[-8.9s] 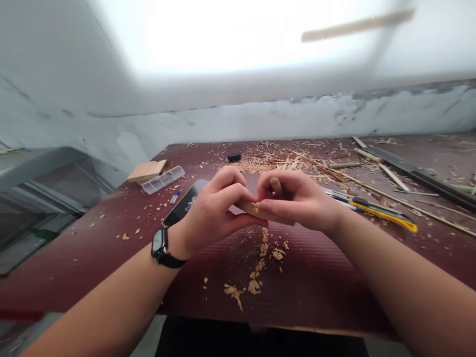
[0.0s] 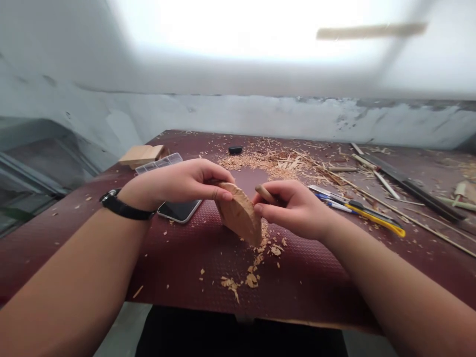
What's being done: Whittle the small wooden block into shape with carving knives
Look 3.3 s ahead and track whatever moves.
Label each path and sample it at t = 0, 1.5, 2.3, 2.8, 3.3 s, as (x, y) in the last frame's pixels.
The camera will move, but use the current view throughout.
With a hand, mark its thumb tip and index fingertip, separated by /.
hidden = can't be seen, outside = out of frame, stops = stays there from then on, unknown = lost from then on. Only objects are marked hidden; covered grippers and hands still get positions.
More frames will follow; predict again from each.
small wooden block with a rounded edge: (239, 214) (207, 195) (195, 216) (192, 215) (220, 225)
carving knife with a pale wooden handle: (268, 196) outside (189, 322) (203, 309) (314, 218)
left hand: (234, 199)/(235, 199) (225, 165)/(228, 163) (226, 205)/(229, 195) (222, 205)/(228, 195) (252, 215)/(251, 207)
right hand: (258, 213)/(264, 218) outside/(155, 307) (192, 312)/(191, 265) (207, 304)/(204, 260) (312, 218)/(300, 203)

